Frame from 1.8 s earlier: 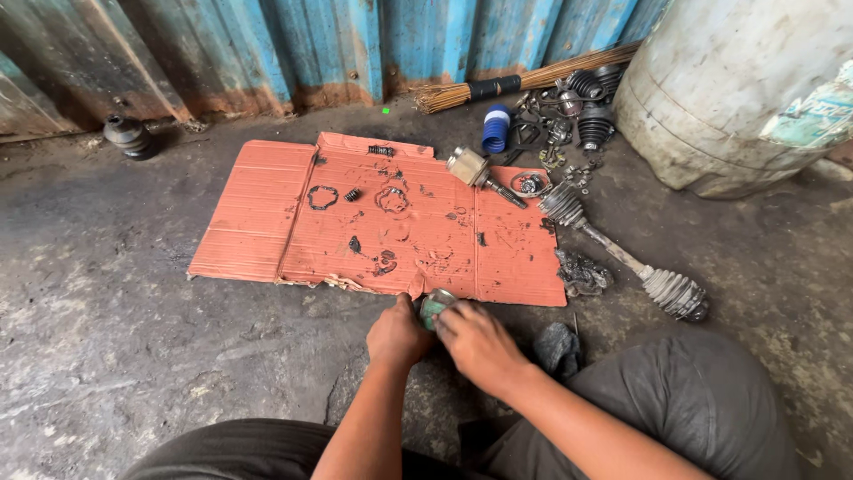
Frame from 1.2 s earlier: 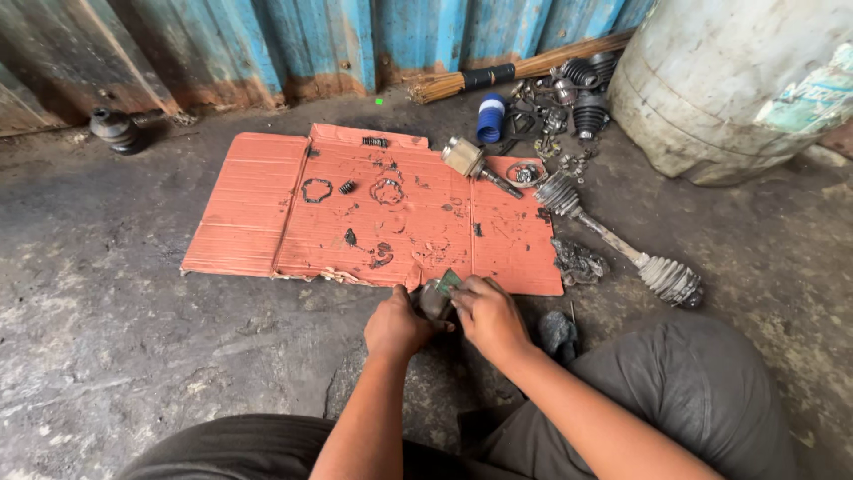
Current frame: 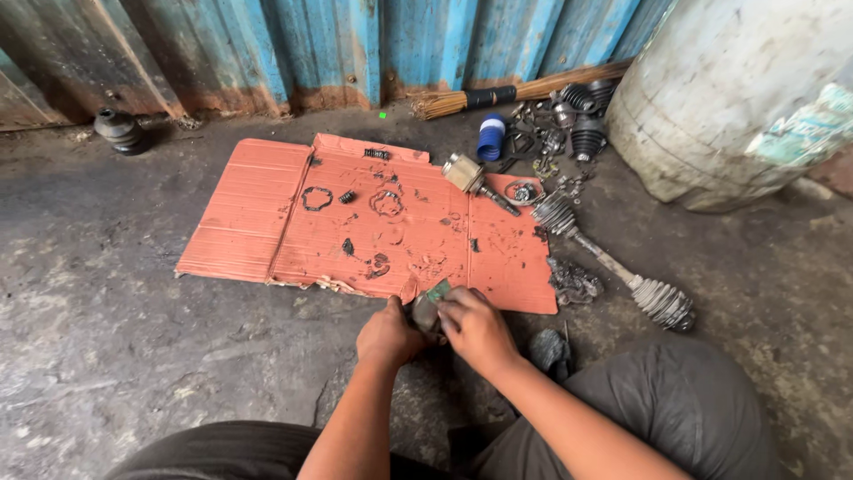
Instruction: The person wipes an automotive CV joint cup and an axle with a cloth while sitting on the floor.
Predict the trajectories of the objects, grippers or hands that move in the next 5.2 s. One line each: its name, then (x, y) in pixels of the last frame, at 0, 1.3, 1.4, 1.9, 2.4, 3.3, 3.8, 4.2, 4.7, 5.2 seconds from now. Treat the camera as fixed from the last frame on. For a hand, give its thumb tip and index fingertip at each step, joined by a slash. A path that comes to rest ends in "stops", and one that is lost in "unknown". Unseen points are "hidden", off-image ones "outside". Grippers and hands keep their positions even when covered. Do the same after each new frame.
small green and brown sandpaper piece: (437, 292) (418, 304) (421, 304) (424, 296) (424, 305) (438, 295) (426, 296) (424, 311) (426, 307) (476, 283)
left hand: (433, 343)/(392, 311) (431, 331)/(393, 312) (434, 332)/(394, 309) (436, 343)/(393, 318) (435, 341)/(395, 318) (436, 341)/(394, 319) (441, 345)/(391, 318) (437, 345)/(393, 312) (438, 340)/(392, 307) (438, 332)/(392, 287)
right hand: (444, 317)/(443, 308) (452, 350)/(414, 317) (468, 341)/(428, 303) (465, 339)/(428, 298) (463, 350)/(426, 310) (471, 344)/(433, 304) (455, 334)/(422, 307) (443, 331)/(425, 307) (448, 344)/(423, 312) (478, 294)/(471, 282)

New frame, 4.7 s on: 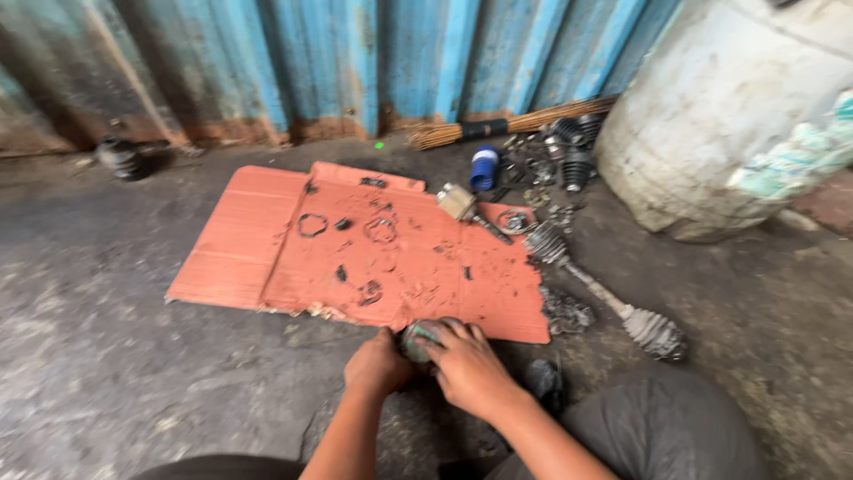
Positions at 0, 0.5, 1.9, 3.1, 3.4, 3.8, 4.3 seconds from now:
metal CV joint cup: (416, 343) (415, 350) (415, 355) (409, 355) (421, 340) (414, 332) (406, 301)
small green and brown sandpaper piece: (420, 335) (469, 310) (574, 266) (506, 308) (491, 334) (492, 355) hidden
left hand: (431, 368)/(386, 334) (431, 360)/(387, 314) (526, 439)/(521, 431) (413, 379)/(377, 375) (436, 357)/(394, 316) (420, 302)/(384, 312) (392, 266)/(404, 280)
right hand: (441, 373)/(417, 340) (472, 321)/(464, 309) (583, 273)/(579, 268) (509, 308)/(504, 301) (487, 332)/(489, 324) (485, 374)/(496, 304) (454, 345)/(428, 316)

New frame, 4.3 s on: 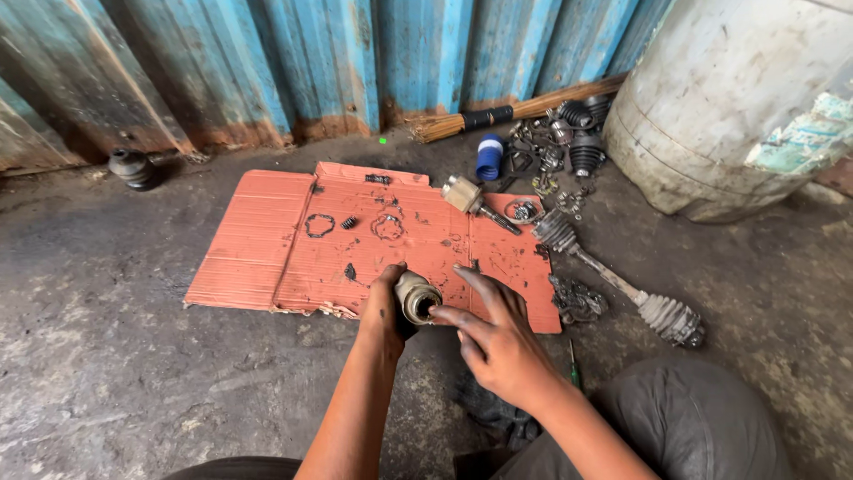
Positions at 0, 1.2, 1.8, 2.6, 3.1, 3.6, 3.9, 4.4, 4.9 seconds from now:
metal CV joint cup: (416, 296) (423, 278) (398, 293) (391, 294) (396, 295) (406, 294) (405, 291) (394, 296) (377, 277)
dark grey cloth: (496, 411) (496, 411) (496, 411) (471, 371) (468, 356) (427, 342) (450, 390) (436, 388) (461, 356)
left hand: (399, 263)/(413, 276) (400, 249)/(365, 263) (370, 261)/(386, 265) (359, 266)/(374, 267) (363, 265)/(376, 267) (389, 265)/(349, 277) (387, 262)/(349, 266) (368, 255)/(341, 263) (338, 251)/(355, 249)
right hand: (464, 340)/(436, 312) (462, 336)/(444, 298) (476, 354)/(478, 340) (477, 342)/(492, 345) (474, 333)/(466, 328) (439, 352)/(430, 327) (442, 354)/(427, 333) (435, 350)/(417, 338) (481, 327)/(454, 305)

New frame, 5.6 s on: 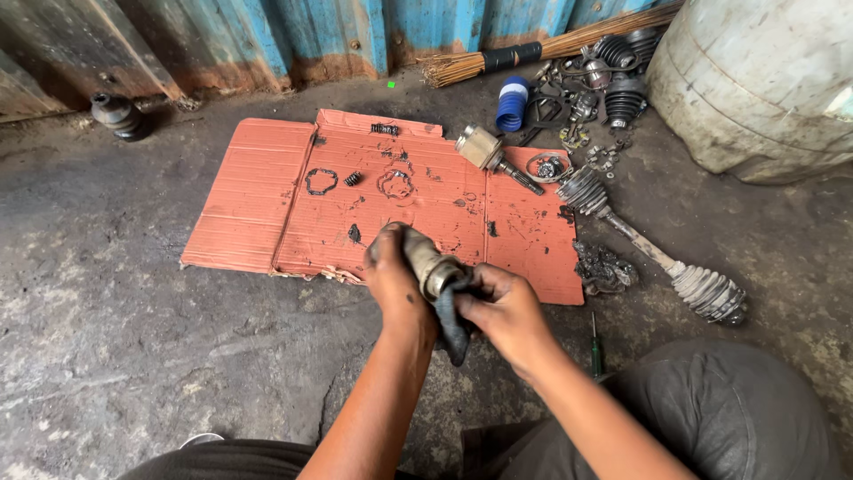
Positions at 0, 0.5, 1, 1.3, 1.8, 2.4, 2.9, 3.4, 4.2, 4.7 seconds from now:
metal CV joint cup: (426, 261) (429, 264) (444, 265) (443, 256) (446, 245) (448, 237) (449, 240) (460, 244) (516, 255) (417, 231)
dark grey cloth: (453, 320) (463, 320) (452, 324) (457, 324) (469, 333) (467, 299) (474, 305) (482, 325) (518, 329) (485, 322)
left hand: (388, 231)/(388, 231) (397, 233)/(394, 230) (418, 232)/(396, 225) (428, 221)/(389, 207) (444, 215)/(398, 189) (428, 204)/(404, 204) (440, 213)/(414, 215) (466, 218)/(424, 207) (547, 249)/(490, 195) (388, 198)/(378, 192)
right hand: (455, 299)/(452, 293) (470, 278)/(462, 293) (457, 322)/(468, 300) (456, 312)/(493, 301) (499, 295)/(479, 300) (484, 282)/(490, 284) (498, 289)/(488, 288) (533, 296)/(487, 288) (546, 275)/(507, 261) (541, 283)/(519, 288)

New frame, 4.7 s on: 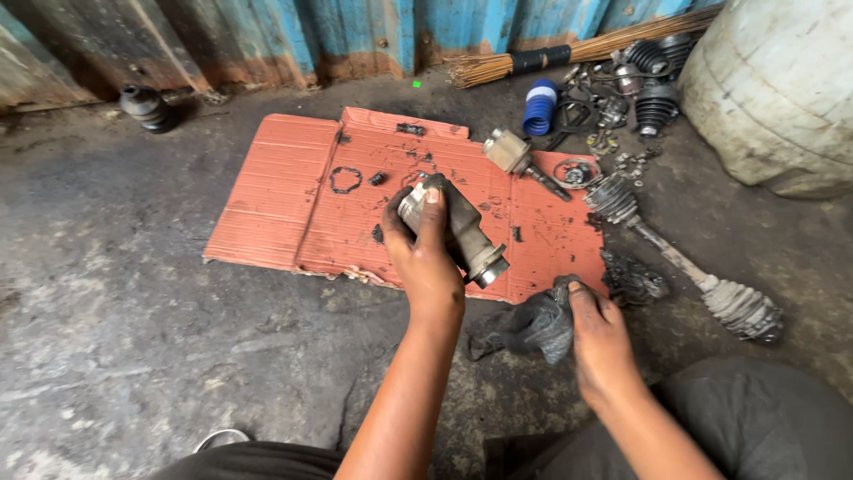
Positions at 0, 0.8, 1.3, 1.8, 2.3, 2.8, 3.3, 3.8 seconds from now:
metal CV joint cup: (457, 228) (451, 246) (458, 271) (485, 289) (477, 286) (474, 296) (473, 298) (490, 310)
small green and brown sandpaper piece: hidden (548, 339) (542, 329) (539, 314) (508, 310) (513, 313) (515, 289) (528, 270)
dark grey cloth: (532, 325) (476, 407) (481, 437) stops
left hand: (431, 193)/(417, 187) (414, 213)/(435, 217) (457, 242)/(399, 236) (496, 285)/(429, 229) (484, 272)/(423, 247) (472, 270)/(402, 260) (461, 261)/(390, 252) (513, 246)/(493, 236)
right hand: (578, 285)/(554, 290) (487, 410)/(473, 361) (545, 347)/(548, 290) (532, 332)/(547, 314) (502, 327)/(506, 297) (509, 321)/(509, 299) (525, 285)/(529, 277) (543, 270)/(544, 265)

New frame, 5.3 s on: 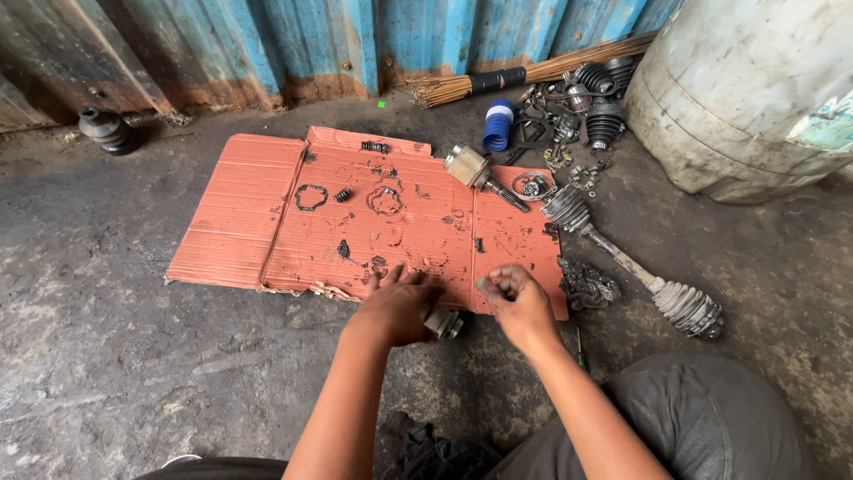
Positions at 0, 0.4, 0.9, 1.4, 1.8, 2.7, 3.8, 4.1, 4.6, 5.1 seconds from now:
small green and brown sandpaper piece: (485, 284) (475, 313) (464, 311) (460, 314) (460, 305) (459, 312) (494, 301) (471, 321) (461, 315) (472, 307)
right hand: (484, 288)/(493, 286) (476, 303)/(472, 307) (471, 305)/(472, 304) (463, 311)/(463, 308) (465, 301)/(474, 308) (466, 310)/(474, 318) (502, 294)/(497, 282) (475, 305)/(467, 303) (463, 314)/(473, 312) (477, 308)/(474, 303)

